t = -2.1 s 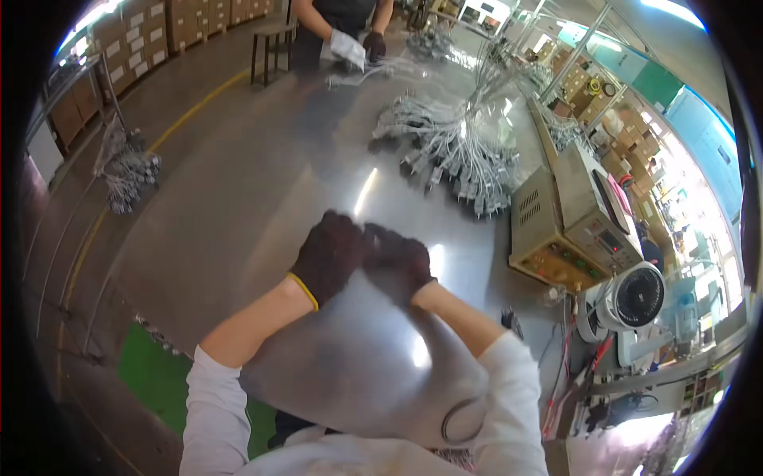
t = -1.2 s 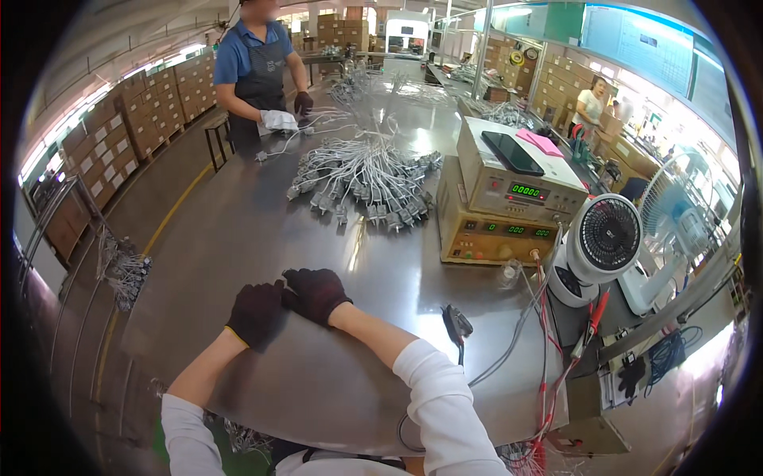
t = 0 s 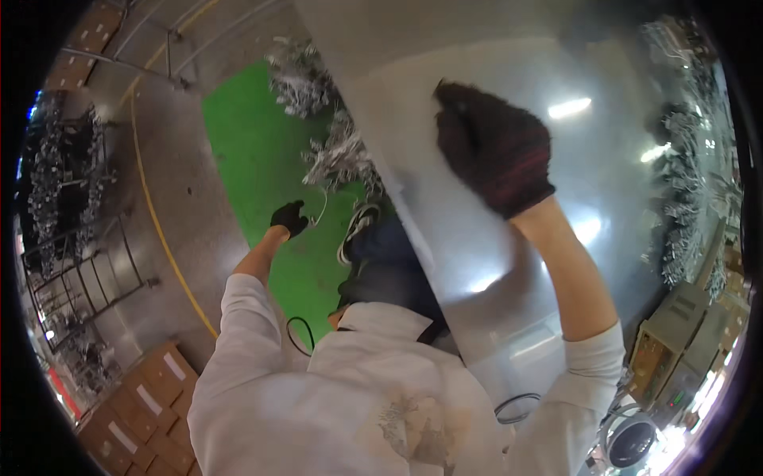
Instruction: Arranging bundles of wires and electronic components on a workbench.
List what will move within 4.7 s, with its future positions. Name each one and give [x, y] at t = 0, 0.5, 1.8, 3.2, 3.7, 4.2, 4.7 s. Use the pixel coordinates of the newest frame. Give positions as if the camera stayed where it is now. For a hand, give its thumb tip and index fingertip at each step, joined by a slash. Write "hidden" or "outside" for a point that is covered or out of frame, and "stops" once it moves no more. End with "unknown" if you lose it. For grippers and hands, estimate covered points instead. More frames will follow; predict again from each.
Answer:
bundle of white wires with grey metal components: [340, 157] [337, 160] [223, 150] [619, 214] [615, 215] [611, 213] [605, 215]
left hand: [306, 219]/[302, 203] [319, 185]/[306, 163] [164, 164]/[182, 143] [547, 229]/[533, 221] [568, 178]/[551, 184] [574, 179]/[549, 199] [621, 161]/[620, 152]
right hand: [453, 115]/[452, 93] [433, 86]/[434, 56] [416, 106]/[416, 85] [563, 227]/[558, 210] [518, 238]/[553, 188] [531, 204]/[546, 193] [581, 333]/[617, 306]

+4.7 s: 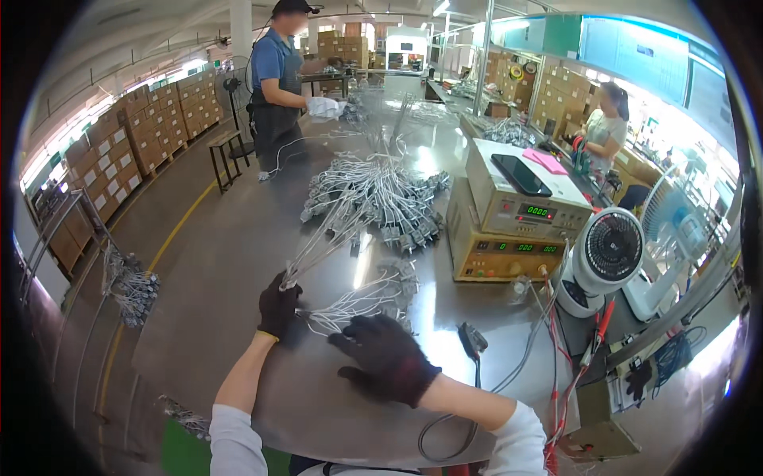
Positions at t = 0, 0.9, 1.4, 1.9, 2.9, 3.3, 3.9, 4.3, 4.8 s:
bundle of white wires with grey metal components: [346, 303] [347, 309] [349, 318] [334, 319] [331, 331] [327, 337] [329, 334] [326, 332] [323, 330]
right hand: [346, 377]/[337, 342] [353, 387]/[338, 369] [376, 416]/[364, 399] [395, 384]/[392, 370] [388, 388]/[389, 367] [390, 394]/[374, 378] [379, 372]/[360, 351] [381, 377]/[369, 350] [379, 378]/[377, 368]

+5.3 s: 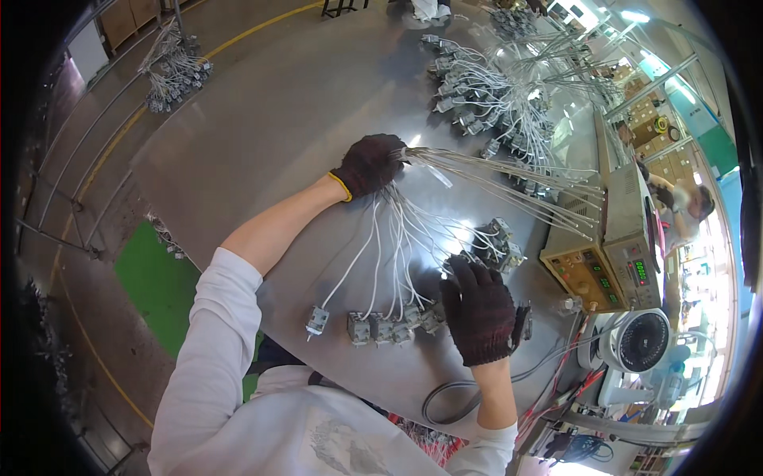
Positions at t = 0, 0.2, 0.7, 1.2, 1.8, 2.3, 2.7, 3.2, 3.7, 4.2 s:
bundle of white wires with grey metal components: [408, 228] [406, 228] [407, 232] [411, 231] [407, 229] [406, 230] [403, 231] [407, 230] [398, 234] [387, 230]
left hand: [394, 158]/[402, 156] [399, 158]/[400, 160] [402, 170]/[402, 159] [406, 175]/[404, 163] [400, 169]/[407, 162] [403, 170]/[406, 161] [400, 167]/[403, 161] [404, 175]/[403, 162] [408, 174]/[409, 163] [396, 158]/[404, 141]
right hand: [447, 285]/[458, 259] [453, 286]/[455, 264] [461, 304]/[460, 288] [492, 302]/[501, 286] [493, 289]/[511, 258] [496, 293]/[505, 276] [509, 251]/[510, 226] [496, 239]/[496, 232] [488, 260]/[484, 242] [485, 243]/[484, 228]

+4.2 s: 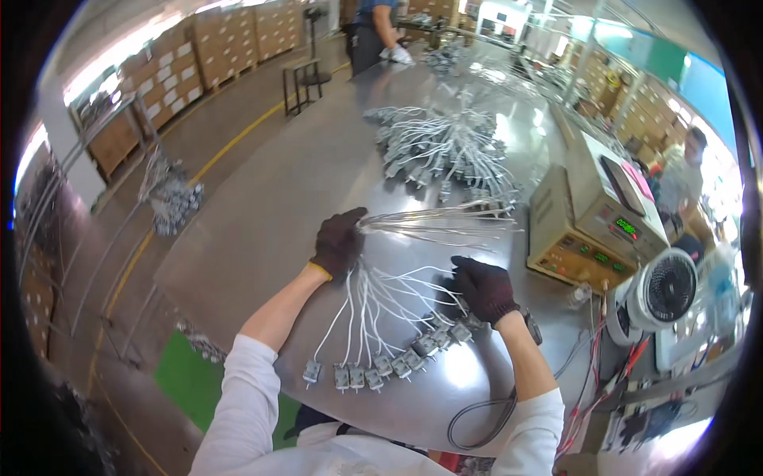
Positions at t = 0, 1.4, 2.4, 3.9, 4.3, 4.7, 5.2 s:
bundle of white wires with grey metal components: [376, 292] [413, 297] [411, 297] [405, 310] stops
left hand: [363, 229]/[365, 214] [414, 289]/[436, 275] [422, 278]/[439, 277] [401, 299]/[428, 286] [400, 292]/[428, 284] [399, 296]/[427, 285] [401, 289]/[423, 284]
right hand: [461, 274]/[458, 261] [471, 289]/[463, 279] [476, 298]/[470, 287] [516, 325]/[523, 306] [533, 330]/[552, 314] [523, 329]/[537, 321] [517, 334]/[519, 322]

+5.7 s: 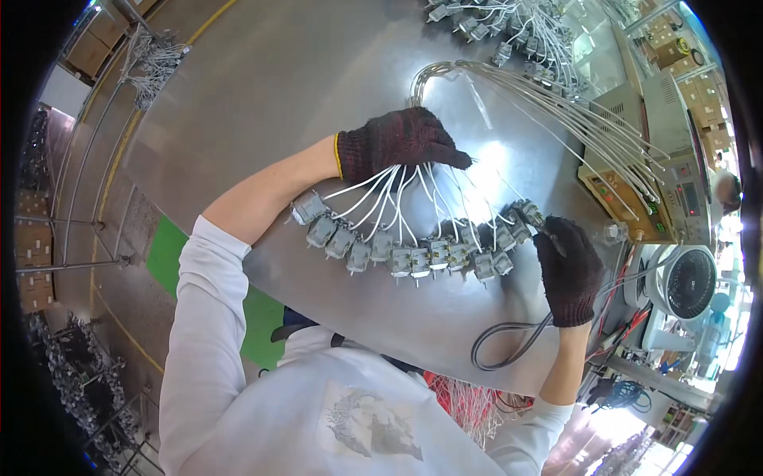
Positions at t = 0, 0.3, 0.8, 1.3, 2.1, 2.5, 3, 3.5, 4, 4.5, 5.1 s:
black test probe with grey cable: [553, 243] [546, 240] [544, 258] [532, 250] [537, 245] [527, 235] [521, 233] [528, 265] [525, 263] [523, 258] [526, 251]
left hand: [435, 155]/[468, 162] [431, 157]/[471, 162] [427, 156]/[469, 159] [436, 155]/[466, 163] [436, 148]/[474, 156] [435, 144]/[475, 154] [432, 145]/[472, 151] [428, 142]/[469, 150] [433, 143]/[471, 147] stops
right hand: [543, 240]/[550, 225] [541, 243]/[547, 228] [539, 262]/[547, 243] [533, 263]/[535, 245] [532, 252]/[533, 235] [527, 253]/[523, 233] [530, 253]/[521, 234] [528, 277]/[530, 258] [524, 274]/[529, 255] [524, 276]/[525, 257] [526, 267]/[527, 249]

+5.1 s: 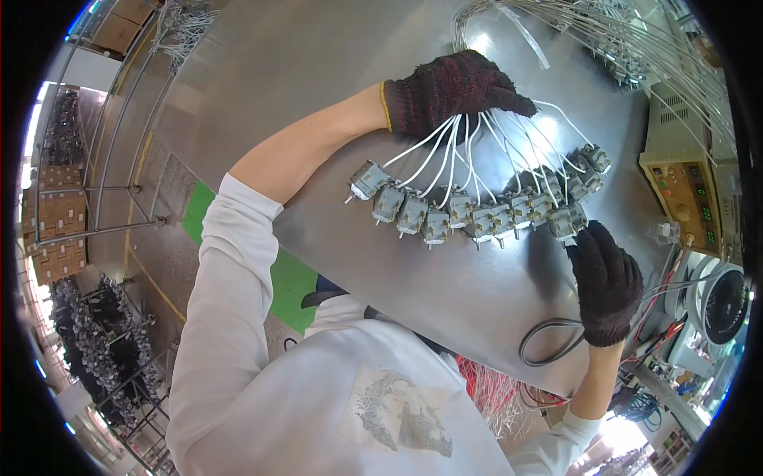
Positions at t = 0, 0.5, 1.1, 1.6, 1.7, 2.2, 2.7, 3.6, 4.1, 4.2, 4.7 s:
black test probe with grey cable: [581, 237] [585, 235] [595, 236] [602, 236] stops
left hand: [491, 102]/[535, 109] [488, 105]/[531, 107] [483, 110]/[525, 104] [486, 108]/[530, 108] [482, 111]/[524, 107] [474, 117]/[514, 110] [470, 125]/[517, 111] [472, 122]/[524, 114] [468, 113]/[518, 113] [467, 113]/[516, 113] [477, 126]/[491, 120]
right hand: [579, 255]/[585, 234] [586, 256]/[590, 235] [564, 221]/[568, 181] [629, 152]/[616, 112] [597, 105]/[577, 69] [495, 51]/[474, 6] [542, 225]/[557, 185] [586, 203]/[593, 179] [584, 178]/[583, 152] [578, 177]/[578, 150] [559, 224]/[560, 201]

